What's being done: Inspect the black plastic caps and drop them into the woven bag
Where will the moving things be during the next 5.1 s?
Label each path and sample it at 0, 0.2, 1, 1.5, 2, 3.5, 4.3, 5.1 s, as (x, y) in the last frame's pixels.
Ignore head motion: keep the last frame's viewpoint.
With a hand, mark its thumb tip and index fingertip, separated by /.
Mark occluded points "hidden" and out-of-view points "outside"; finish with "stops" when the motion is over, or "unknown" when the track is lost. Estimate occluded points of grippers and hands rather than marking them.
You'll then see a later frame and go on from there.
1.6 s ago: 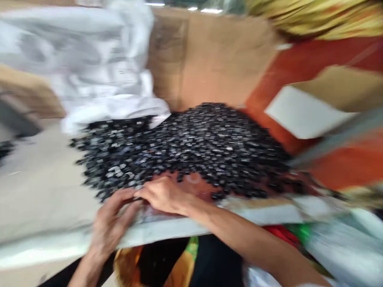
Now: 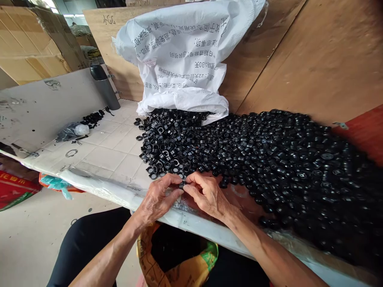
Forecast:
black plastic cap: (182, 184) (180, 193) (183, 202) stops
left hand: (180, 191)/(182, 185) (179, 197)/(183, 193) (186, 188)/(188, 183) (181, 187)/(180, 180) stops
right hand: (186, 186)/(187, 189) (187, 184)/(196, 195) (198, 178)/(190, 172) (190, 182)/(183, 179) (188, 184)/(186, 181) (188, 185)/(185, 180) (187, 182)/(196, 195) (187, 186)/(189, 188)

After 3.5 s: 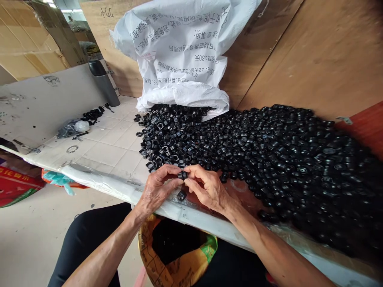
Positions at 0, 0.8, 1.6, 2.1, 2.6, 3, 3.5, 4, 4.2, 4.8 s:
black plastic cap: (183, 175) (184, 173) (184, 175) (184, 177) (188, 176) (185, 176) (191, 180) (199, 199) stops
left hand: (182, 181)/(182, 174) (181, 181)/(182, 174) (182, 181)/(182, 174) (183, 182)/(183, 175) (182, 183)/(187, 180) (180, 181)/(181, 177) (179, 184)/(186, 183) (184, 181)/(180, 186) (182, 177)/(186, 167) (187, 180)/(192, 176)
right hand: (187, 179)/(184, 174) (186, 176)/(195, 188) (186, 180)/(188, 182) (187, 178)/(187, 180) (186, 175)/(192, 188) (185, 176)/(185, 182) (183, 178)/(191, 192) (198, 177)/(195, 174) (206, 166)/(206, 166) (204, 175)/(202, 174)

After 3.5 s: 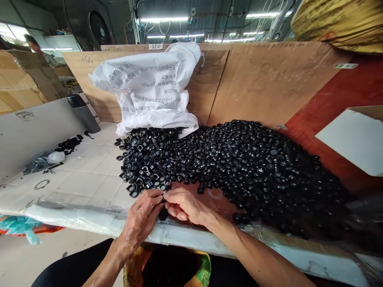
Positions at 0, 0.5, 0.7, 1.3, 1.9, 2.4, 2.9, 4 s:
black plastic cap: (165, 197) (173, 214) stops
black plastic cap: hidden hidden hidden (183, 188) (170, 196) (168, 194) stops
left hand: (160, 204)/(164, 201) (165, 199)/(163, 206) (165, 196)/(167, 185) (170, 198)/(174, 193) (168, 202)/(168, 194) (167, 200)/(166, 193) stops
right hand: (163, 196)/(171, 209) (179, 193)/(176, 190) (186, 181)/(186, 181) (185, 190)/(182, 189) (174, 196)/(176, 195) (170, 197)/(169, 194) (169, 194)/(169, 194) (170, 196)/(172, 199)

